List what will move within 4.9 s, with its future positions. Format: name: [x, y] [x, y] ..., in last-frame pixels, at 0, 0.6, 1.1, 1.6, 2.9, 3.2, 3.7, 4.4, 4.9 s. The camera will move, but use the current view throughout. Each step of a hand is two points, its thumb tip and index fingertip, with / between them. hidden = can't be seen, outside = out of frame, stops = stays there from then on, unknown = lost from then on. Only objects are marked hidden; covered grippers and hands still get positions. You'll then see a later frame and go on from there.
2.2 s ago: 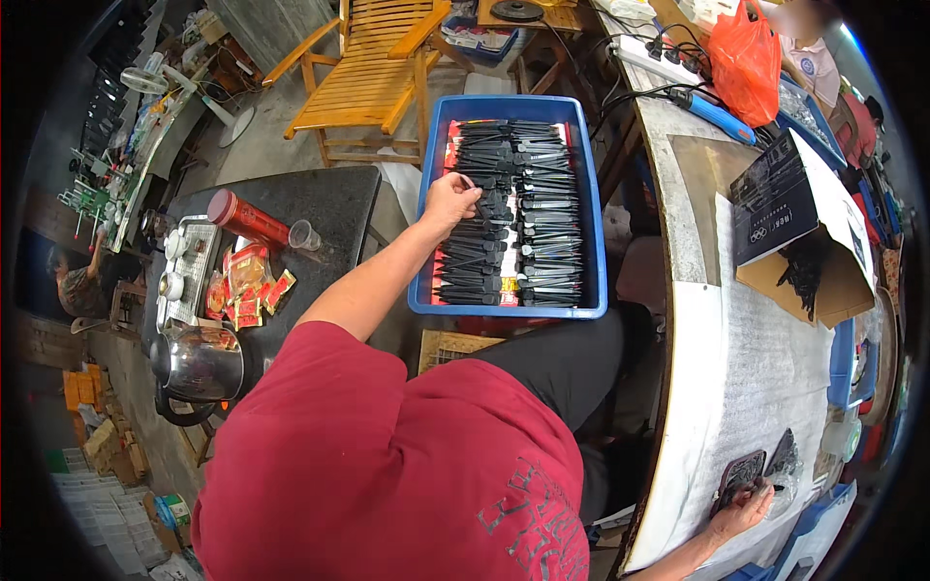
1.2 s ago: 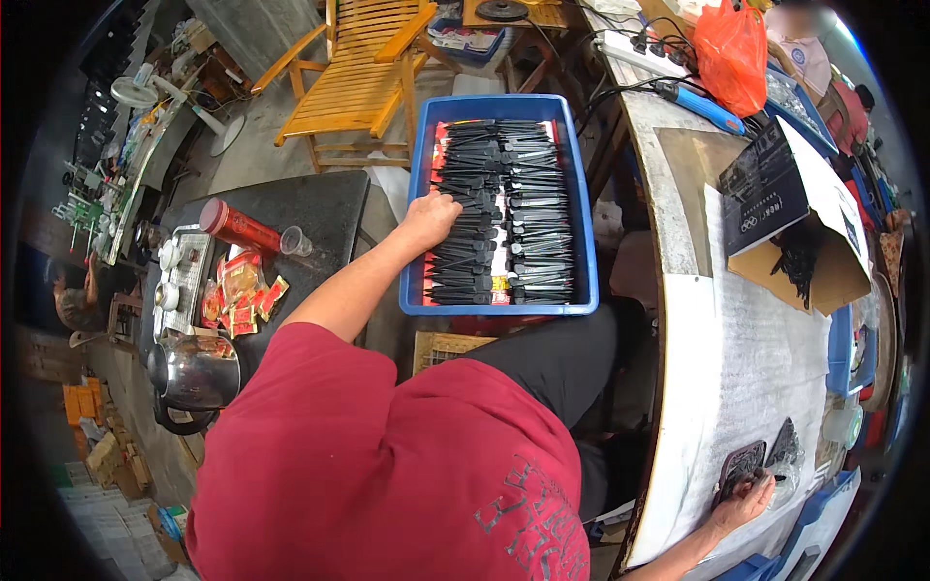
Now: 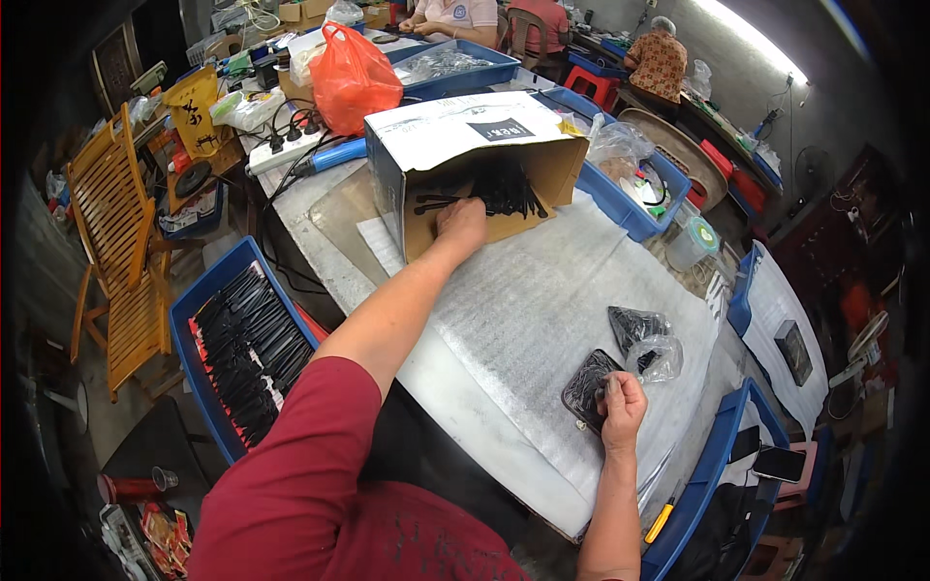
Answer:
black plastic strap: hidden [515, 315] [566, 374] [585, 335] [593, 349] [596, 368] [598, 378] [597, 380] [594, 385]
left hand: [481, 216]/[476, 213] [490, 322]/[487, 315] [556, 379]/[558, 368] [593, 328]/[593, 327] [596, 359]/[597, 358] [593, 372]/[595, 365] [590, 382]/[593, 373] stops
right hand: [613, 377]/[604, 380] [603, 374]/[599, 369] [599, 374]/[598, 372] [621, 368]/[618, 364] [623, 374]/[621, 373] [627, 374]/[631, 365] [620, 384]/[630, 369] [619, 386]/[628, 371] [615, 387]/[621, 377]

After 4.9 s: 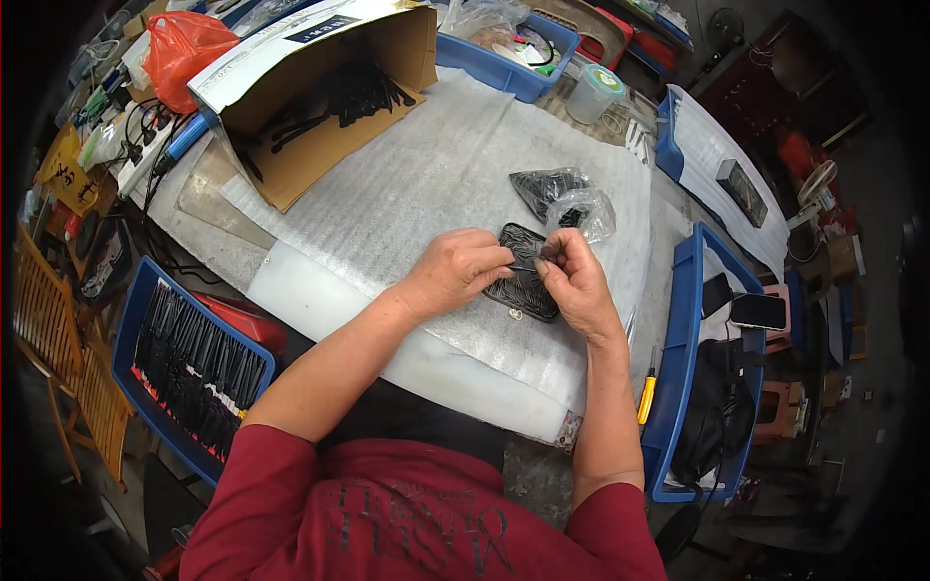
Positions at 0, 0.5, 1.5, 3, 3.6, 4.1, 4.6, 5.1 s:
black plastic strap: [517, 267] [515, 257] [515, 252] [510, 244] [524, 255] [524, 266] stops
left hand: [507, 272]/[508, 258] [507, 265]/[506, 254] [507, 258]/[505, 250] [506, 251]/[504, 241] [513, 262]/[511, 251] [511, 272]/[509, 262] [512, 279]/[511, 267] unknown
right hand: [542, 264]/[545, 250] [555, 241]/[549, 239] [540, 247]/[539, 252] [577, 226]/[575, 219] [556, 257]/[553, 241] [549, 270]/[545, 249] [537, 273]/[532, 253] [540, 263]/[543, 241]

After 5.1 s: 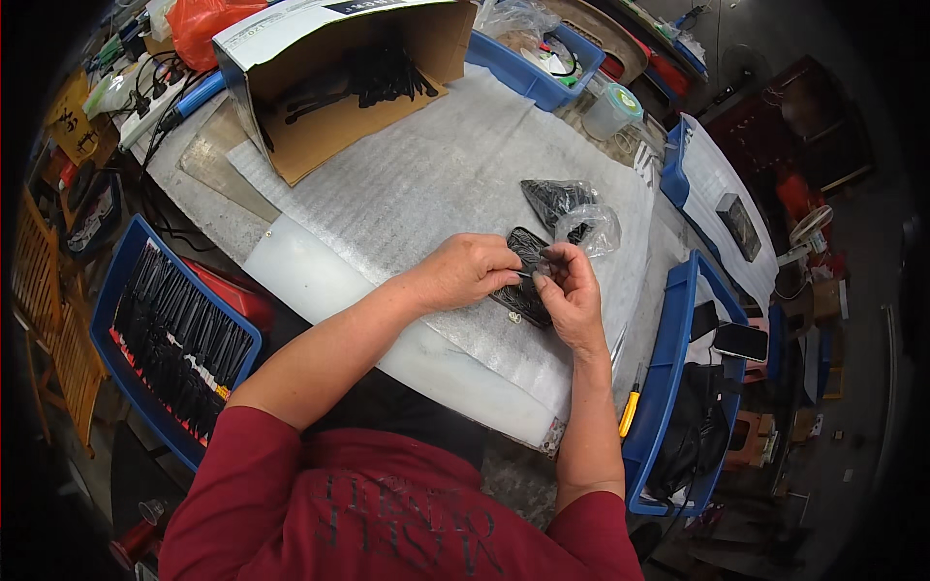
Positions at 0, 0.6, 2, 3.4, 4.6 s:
black plastic strap: [522, 273] [522, 271] [523, 268] hidden [210, 326]
right hand: [543, 269]/[549, 247] [539, 273]/[543, 251] [538, 269]/[539, 272] [561, 250]/[564, 265] [557, 254]/[553, 248]

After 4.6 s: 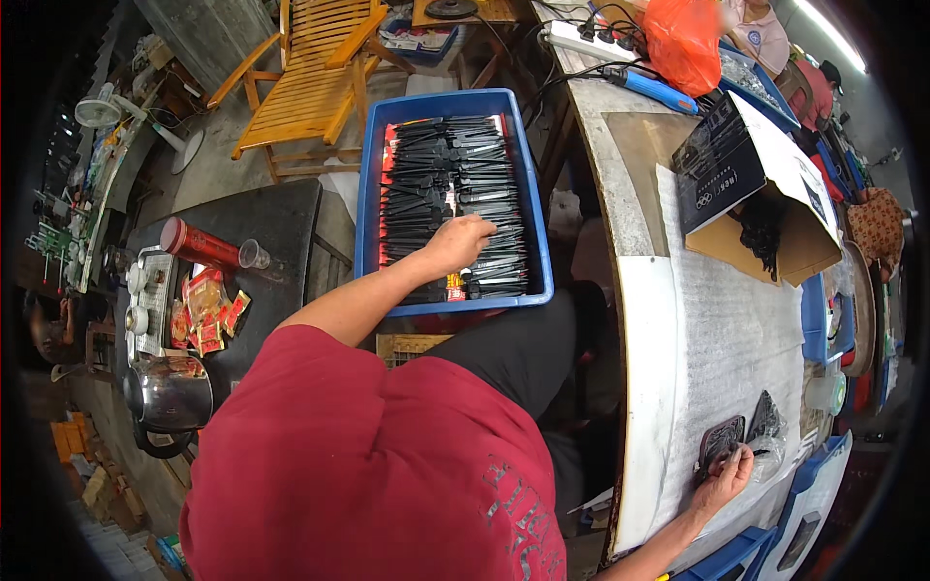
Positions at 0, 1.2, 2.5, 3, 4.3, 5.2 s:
black plastic strap: hidden hidden hidden [728, 295] [740, 404] [738, 414]
left hand: [487, 237]/[493, 230] [493, 218]/[497, 208] [731, 235]/[731, 232] [714, 278]/[712, 275] [736, 410]/[740, 404] [734, 420]/[740, 413]
right hand: [739, 450]/[739, 444] [735, 451]/[734, 446] [715, 445]/[715, 443] [720, 444]/[717, 442] [720, 453]/[724, 449] [714, 457]/[715, 454]

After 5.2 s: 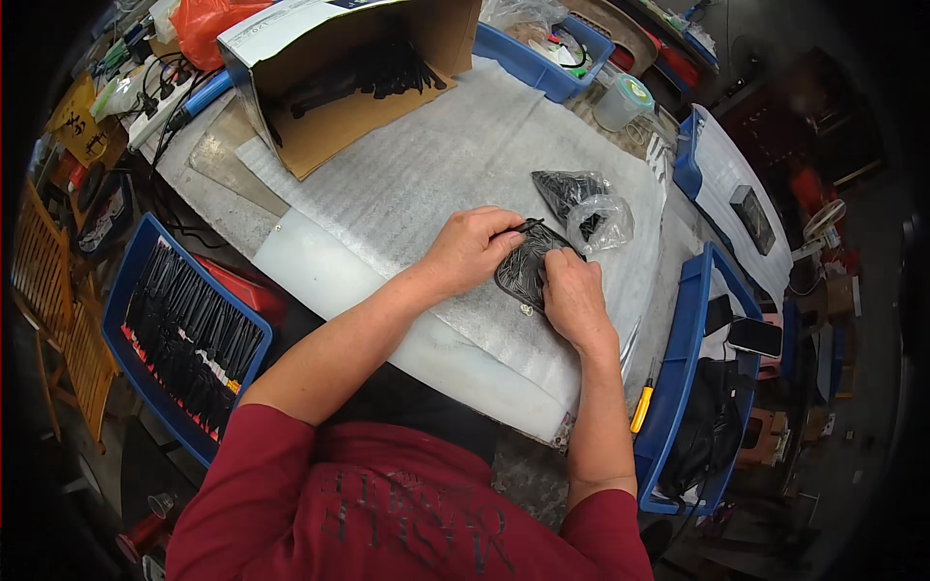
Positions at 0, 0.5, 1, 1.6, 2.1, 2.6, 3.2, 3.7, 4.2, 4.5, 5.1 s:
black plastic strap: [520, 228] [522, 235] [535, 254] [535, 263] [537, 267] [539, 263] [530, 245] [533, 244] [534, 244] [527, 240] [525, 243]
left hand: [521, 237]/[523, 224] [521, 244]/[526, 231] [525, 260]/[531, 248] [522, 267]/[529, 258] [523, 271]/[531, 260] [526, 264]/[533, 254] [522, 250]/[526, 240] [524, 251]/[531, 239] [524, 249]/[529, 238] [533, 254]/[537, 240] [533, 253]/[535, 244]
right hand: [555, 274]/[553, 271] [558, 264]/[558, 255] [568, 260]/[572, 244] [560, 273]/[565, 251] [565, 262]/[566, 248] [563, 260]/[561, 264] [594, 223]/[594, 216] [588, 228]/[588, 228] [594, 235]/[594, 222] [569, 236]/[573, 217] [542, 251]/[542, 230]

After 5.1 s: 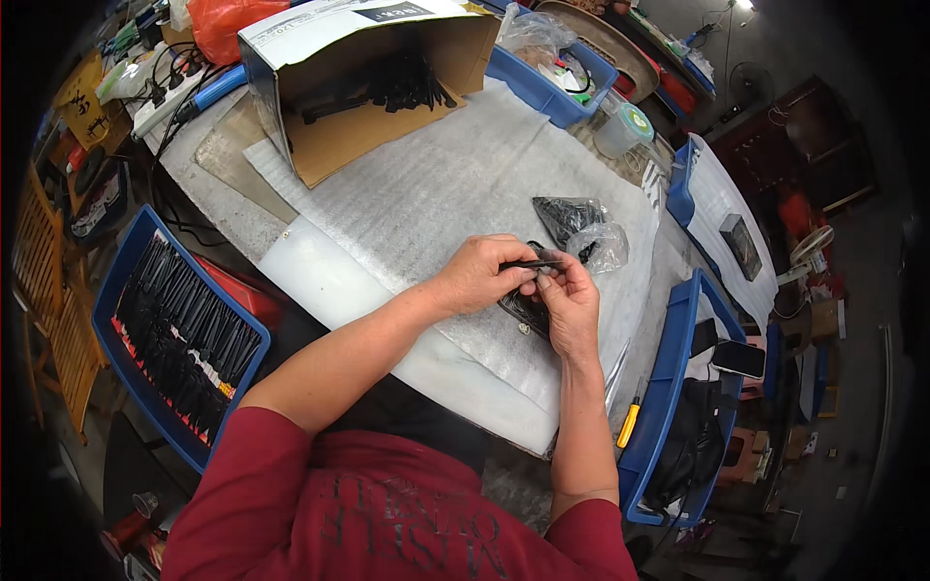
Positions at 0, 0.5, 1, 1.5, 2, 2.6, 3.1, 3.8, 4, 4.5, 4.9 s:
right hand: [542, 273]/[543, 253] [562, 273]/[561, 257] [574, 268]/[581, 253] [571, 267]/[577, 254] [562, 270]/[562, 258] [563, 270]/[556, 277] [556, 274]/[555, 276] [551, 281]/[553, 283] stops

